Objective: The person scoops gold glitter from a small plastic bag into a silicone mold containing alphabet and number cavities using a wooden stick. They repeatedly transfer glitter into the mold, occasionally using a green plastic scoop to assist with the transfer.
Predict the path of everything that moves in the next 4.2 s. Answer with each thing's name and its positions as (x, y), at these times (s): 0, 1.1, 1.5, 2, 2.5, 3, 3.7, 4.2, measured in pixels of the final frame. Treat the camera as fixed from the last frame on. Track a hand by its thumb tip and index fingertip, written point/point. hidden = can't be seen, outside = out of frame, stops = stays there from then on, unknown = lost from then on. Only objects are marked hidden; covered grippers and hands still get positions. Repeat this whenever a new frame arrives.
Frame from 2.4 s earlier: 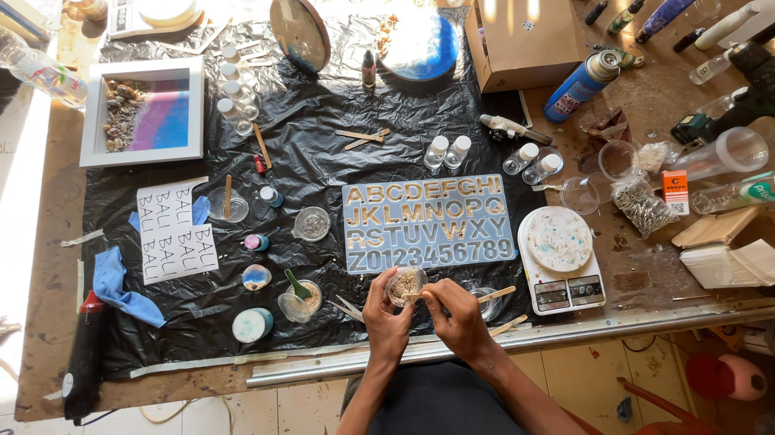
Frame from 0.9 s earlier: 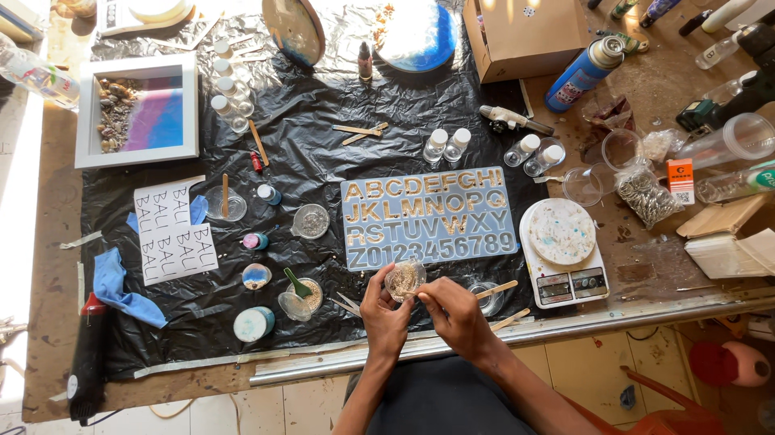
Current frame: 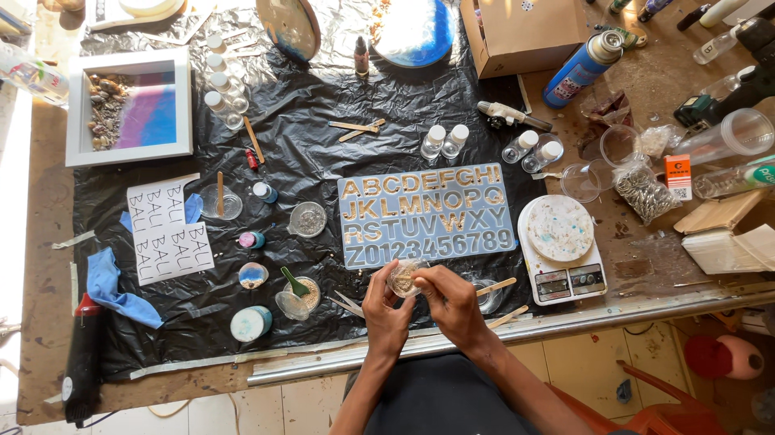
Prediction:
left hand: (413, 292)/(399, 261) (413, 288)/(391, 259) (415, 290)/(396, 257) (410, 293)/(401, 253) (405, 291)/(395, 253) (404, 287)/(390, 253) (404, 293)/(384, 253) (413, 298)/(396, 257)
right hand: (417, 282)/(412, 278) (401, 287)/(395, 287) (399, 283)/(391, 283) (393, 283)/(393, 291) (408, 266)/(410, 273) (416, 266)/(411, 272) (419, 287)/(410, 285) (422, 281)/(410, 280)

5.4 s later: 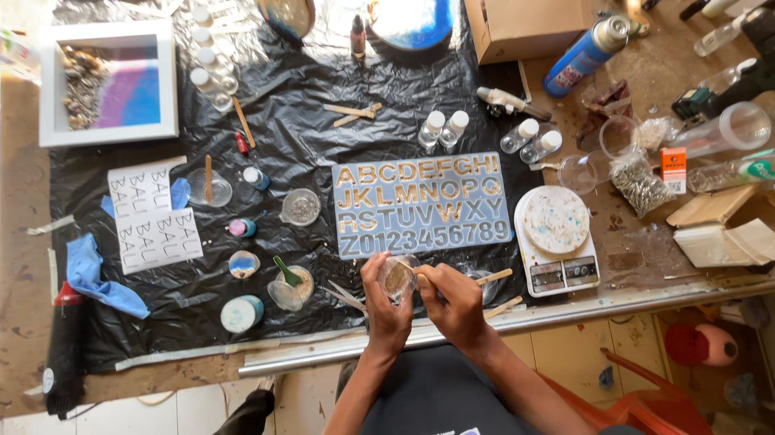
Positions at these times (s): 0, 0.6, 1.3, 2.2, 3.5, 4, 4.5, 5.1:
wooden stir stick: (412, 269) (388, 292) (398, 293) (400, 290) (397, 286) (413, 278) (412, 270) (399, 274)
right hand: (422, 278)/(416, 274) (393, 295)/(391, 294) (402, 294)/(394, 296) (407, 291)/(397, 290) (408, 292)/(397, 291) (421, 278)/(413, 280) (425, 269)/(416, 272) (406, 283)/(397, 279)

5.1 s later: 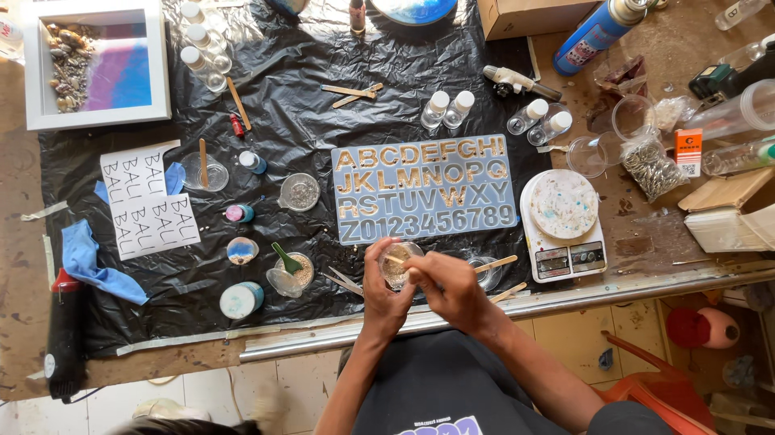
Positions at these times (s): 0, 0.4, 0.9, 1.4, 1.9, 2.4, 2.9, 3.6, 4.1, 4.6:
clear plastic cup of gold glitter mix: (400, 263) (393, 264) (396, 271) (398, 275) (395, 275) (378, 257) (372, 241) stops
wooden stir stick: (401, 261) (409, 265) (419, 275) (414, 284) (414, 278) (386, 242) (390, 240) (395, 238) (387, 233) (392, 241)
left hand: (421, 270)/(390, 240) (400, 273)/(387, 241) (410, 273)/(387, 245) (413, 278)/(388, 247) (403, 284)/(380, 250) (381, 262)/(364, 240) (377, 248)/(357, 231) (382, 248)/(354, 227) (379, 251)/(360, 230) (382, 248)/(360, 229)
right hand: (408, 270)/(399, 266) (416, 265)/(404, 267) (443, 281)/(429, 285) (436, 289)/(424, 292) (443, 265)/(428, 273) (403, 249)/(400, 247) (407, 233)/(399, 239) (421, 219)/(412, 227) (399, 221)/(392, 231) (412, 220)/(403, 230)

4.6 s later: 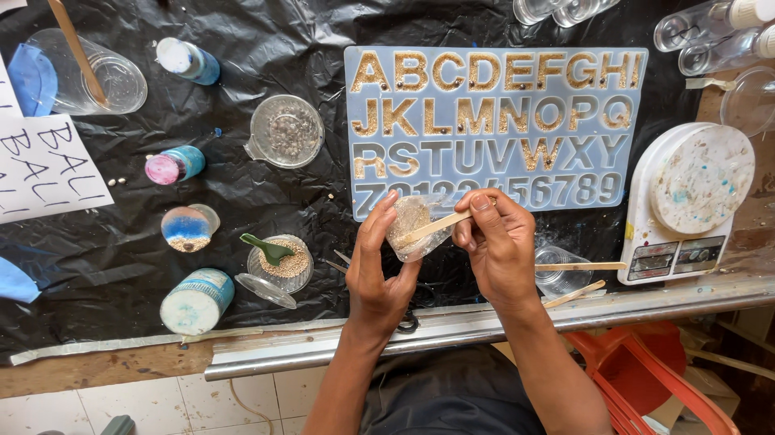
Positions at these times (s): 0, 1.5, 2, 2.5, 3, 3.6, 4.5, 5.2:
clear plastic cup of gold glitter mix: (418, 227) (365, 202) (363, 201) stops
wooden stir stick: (438, 225) (460, 172) (447, 177) (431, 177) (428, 176) (430, 179) (413, 180) (436, 180)
left hand: (424, 239)/(396, 211) (381, 208)/(344, 199) (375, 208)/(336, 198) (366, 210)/(335, 204) stops
right hand: (477, 196)/(459, 208) (500, 163)/(480, 169) (482, 167)/(464, 171) (463, 180)/(453, 176) (459, 180)/(450, 177) (464, 188)/(457, 184) (439, 197)/(433, 190) (473, 194)/(467, 190)

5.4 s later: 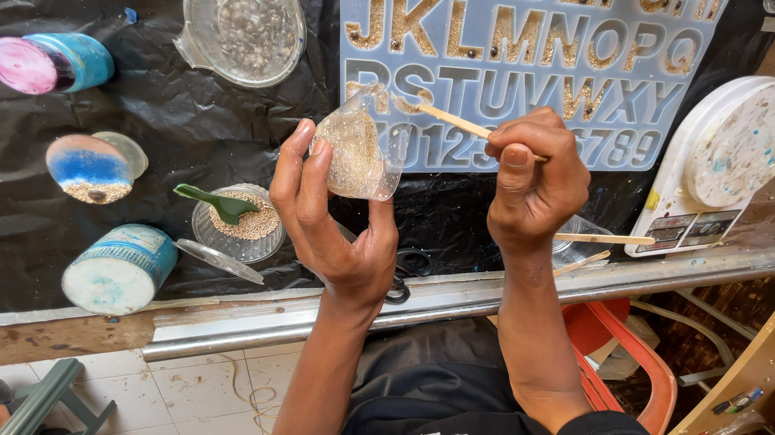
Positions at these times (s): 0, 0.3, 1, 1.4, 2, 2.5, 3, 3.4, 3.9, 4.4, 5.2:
clear plastic cup of gold glitter mix: (361, 147) (362, 146) (359, 148) (359, 147) (355, 149) (353, 153) (353, 158) (352, 157) (356, 155) (393, 161) (395, 157)
wooden stir stick: (466, 126) (465, 128) (465, 118) (454, 114) (449, 112) (451, 110) (452, 112) (446, 111) (460, 109) (434, 161) (443, 166)
left hand: (364, 160)/(324, 152) (366, 161)/(326, 152) (366, 162)/(326, 152) (367, 163)/(326, 152) (366, 163)/(321, 152) (372, 177)/(315, 156) (372, 178)/(313, 158) (376, 185)/(313, 157) (374, 183)/(314, 156) (383, 164)/(361, 144) (395, 161)/(366, 144)
right hand: (516, 147)/(501, 143) (503, 141)/(486, 140) (508, 144)/(496, 141) (493, 140)/(481, 131) (486, 146)/(476, 134) (492, 147)/(479, 137) (492, 150)/(481, 138) (482, 152)/(472, 143) (508, 155)/(501, 144) (482, 188)/(463, 176) (510, 195)/(487, 182)

